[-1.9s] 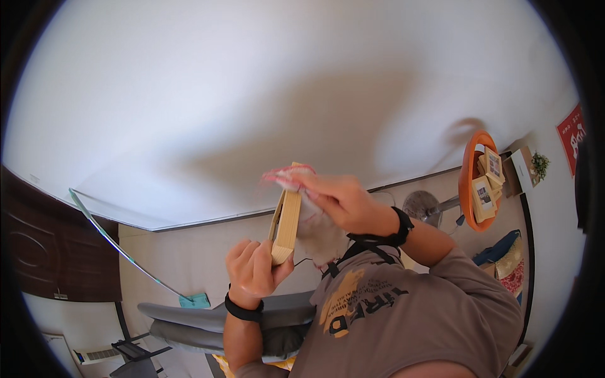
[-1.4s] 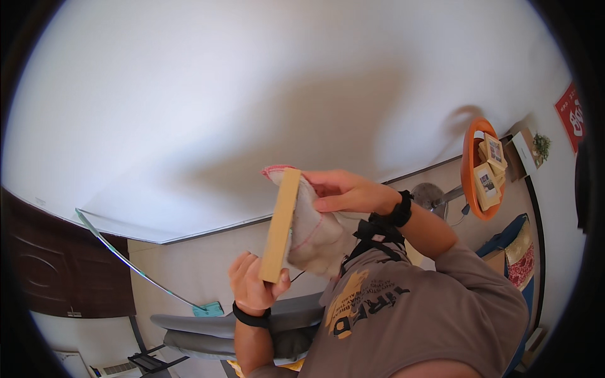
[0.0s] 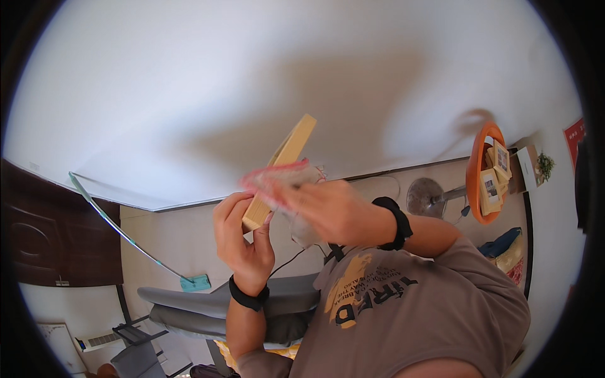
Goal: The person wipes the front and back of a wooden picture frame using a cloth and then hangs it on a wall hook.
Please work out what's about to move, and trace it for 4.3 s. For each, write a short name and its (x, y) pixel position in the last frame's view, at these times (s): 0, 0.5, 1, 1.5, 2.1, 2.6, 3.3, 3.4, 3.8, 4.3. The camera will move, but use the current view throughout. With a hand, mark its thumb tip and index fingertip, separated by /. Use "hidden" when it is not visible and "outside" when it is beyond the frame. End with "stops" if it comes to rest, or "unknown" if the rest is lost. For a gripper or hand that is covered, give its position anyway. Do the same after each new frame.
light wooden picture frame: (281, 168) (284, 168) (284, 178) (285, 167) (276, 178) (276, 175) (270, 189) (267, 190) (274, 180) (272, 183)
white cloth with pink trim: (288, 189) (288, 193) (359, 130) (260, 206) (354, 128) (342, 162) (325, 162) (337, 145) (297, 180) (323, 177)
left hand: (262, 210)/(248, 199) (265, 216)/(250, 205) (256, 233)/(242, 218) (261, 215)/(247, 202) (255, 235)/(237, 211) (251, 216)/(205, 190) (255, 229)/(239, 211) (252, 230)/(235, 213) (262, 215)/(248, 202) (251, 230)/(236, 210)
right hand: (302, 205)/(272, 179) (303, 210)/(270, 179) (370, 114)/(356, 107) (300, 225)/(262, 207) (360, 122)/(339, 106) (338, 158)/(324, 130) (331, 154)/(318, 127) (348, 138)/(338, 118) (295, 212)/(272, 180) (324, 158)/(307, 129)

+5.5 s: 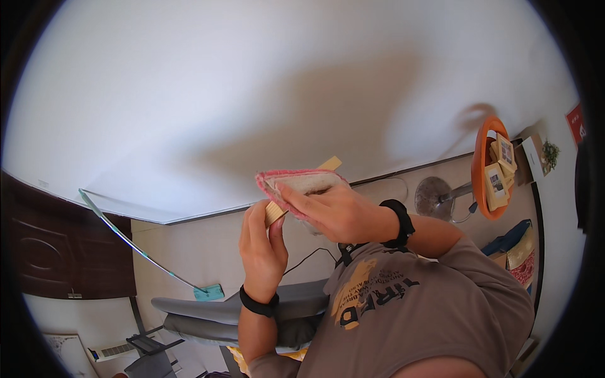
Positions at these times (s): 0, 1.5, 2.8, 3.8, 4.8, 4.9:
light wooden picture frame: (301, 191) (273, 185) (260, 180) (260, 180) (256, 180) (254, 182)
white cloth with pink trim: (302, 186) (305, 168) (313, 202) (259, 195) (263, 212) (264, 224)
left hand: (276, 220)/(266, 203) (233, 220)/(234, 201) (215, 217)/(218, 198) (221, 218)/(222, 198) (220, 221)/(221, 201) (216, 224)/(217, 203)
right hand: (306, 215)/(283, 190) (303, 197)/(276, 170) (323, 195)/(317, 193) (275, 215)/(251, 196) (257, 230)/(231, 207) (262, 233)/(238, 214)

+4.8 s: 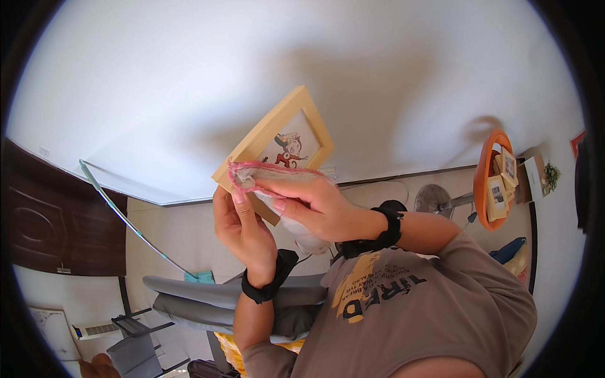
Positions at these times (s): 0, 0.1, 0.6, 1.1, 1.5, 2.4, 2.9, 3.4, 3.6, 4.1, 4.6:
light wooden picture frame: (277, 154) (276, 155) (272, 156) (278, 161) (271, 162) (261, 156) (268, 160) (272, 157) (263, 160) (252, 161) (259, 154)
white cloth with pink trim: (284, 184) (283, 198) (282, 198) (311, 147) (327, 181) (290, 155) (284, 163) (293, 177) (315, 166) (312, 198) (332, 174)
left hand: (235, 191)/(238, 172) (231, 194)/(233, 174) (229, 194)/(230, 175) (246, 189)/(243, 172) (238, 191)/(236, 172) (221, 194)/(223, 174) (221, 192)/(225, 173) (223, 194)/(228, 176) (220, 193)/(226, 174) (206, 196)/(214, 178) (198, 196)/(211, 177)
right hand: (275, 204)/(251, 176) (280, 207)/(256, 185) (307, 204)/(287, 194) (337, 149)/(317, 137) (331, 164)/(315, 152) (287, 196)/(261, 176) (291, 191)/(265, 170) (289, 208)/(262, 186) (313, 167)/(292, 140) (319, 177)/(297, 158) (338, 138)/(315, 123)

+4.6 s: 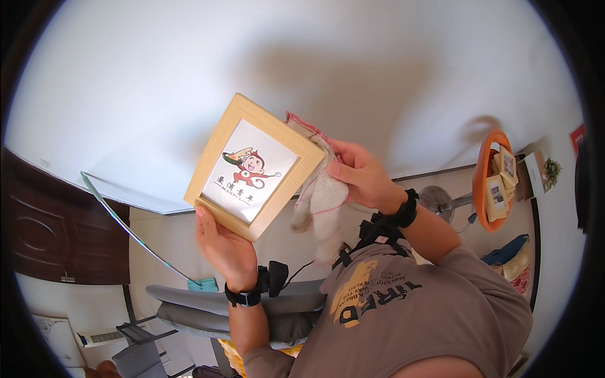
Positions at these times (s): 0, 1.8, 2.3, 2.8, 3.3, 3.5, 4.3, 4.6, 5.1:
light wooden picture frame: (251, 170) (264, 200) (245, 199) (240, 199) (221, 206) hidden hidden hidden hidden
white cloth with pink trim: (323, 187) (307, 225) (297, 228) (303, 261) (313, 232) (293, 226) (291, 201) (310, 277) (300, 187)
left hand: (195, 211)/(207, 192) (258, 247)/(272, 204) (226, 243)/(252, 195) (210, 263)/(239, 205) (186, 274)/(213, 181) unknown
right hand: (327, 152)/(305, 136) (301, 207)/(268, 201) (304, 224)/(272, 215) (288, 250)/(262, 241) (317, 226)/(292, 219) (318, 232)/(293, 219) (308, 228)/(283, 224) (306, 268)/(284, 270) (320, 204)/(293, 203)

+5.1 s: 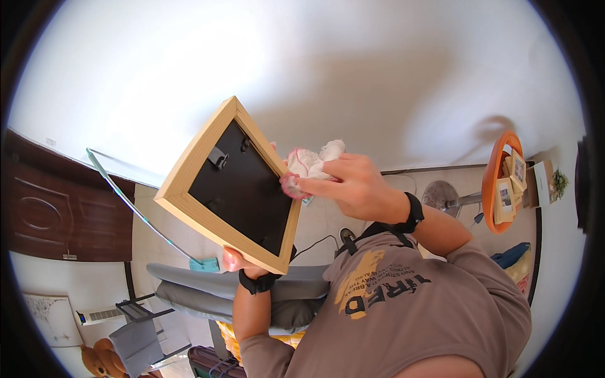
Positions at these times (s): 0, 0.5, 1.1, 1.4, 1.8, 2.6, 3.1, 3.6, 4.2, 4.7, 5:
light wooden picture frame: hidden (228, 187) (223, 191) (228, 186) (226, 189) (262, 181) (266, 182) (262, 182) (269, 182) (281, 183) (283, 184)
white cloth with pink trim: (310, 167) (348, 187) (348, 181) (358, 173) (350, 166) (303, 155) (315, 178) (311, 171) (314, 167) (317, 145) (334, 164)
right hand: (329, 187)/(302, 184) (356, 163)/(330, 148) (351, 159)/(349, 146) (357, 164)/(354, 159) (363, 141)/(354, 133) (315, 169)/(291, 159) (325, 172)/(300, 173) (334, 193)/(307, 193) (336, 175)/(315, 178) (342, 157)/(314, 155) (346, 144)/(319, 138)

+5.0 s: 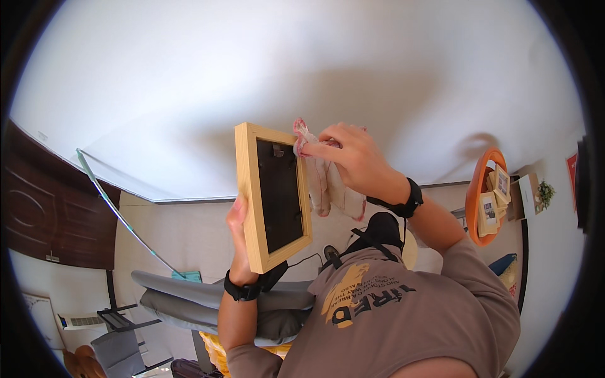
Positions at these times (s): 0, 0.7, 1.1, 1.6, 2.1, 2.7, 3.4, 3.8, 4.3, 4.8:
light wooden picture frame: (274, 195) (278, 197) (272, 195) (263, 202) (249, 205) (247, 194) (252, 199) (246, 195) (246, 198) (240, 195)
white cloth with pink trim: (323, 178) (313, 166) (313, 176) (318, 172) (365, 144) (276, 190) (266, 173) (272, 206) (256, 179) (296, 154)
left hand: (236, 193)/(262, 182) (253, 199)/(277, 191) (241, 204)/(267, 186) (216, 233)/(247, 197) (203, 240)/(225, 203) (202, 229)/(227, 196) (201, 236)/(236, 193) (194, 221)/(233, 195) (190, 242)/(224, 182) (191, 219)/(217, 182)
right hand: (335, 159)/(309, 153) (323, 156)/(296, 147) (323, 154)/(299, 145) (329, 161)/(303, 151) (375, 167)/(374, 142) (302, 217)/(288, 209) (285, 217)/(263, 199) (295, 240)/(277, 231) (286, 221)/(267, 203) (334, 186)/(303, 177)

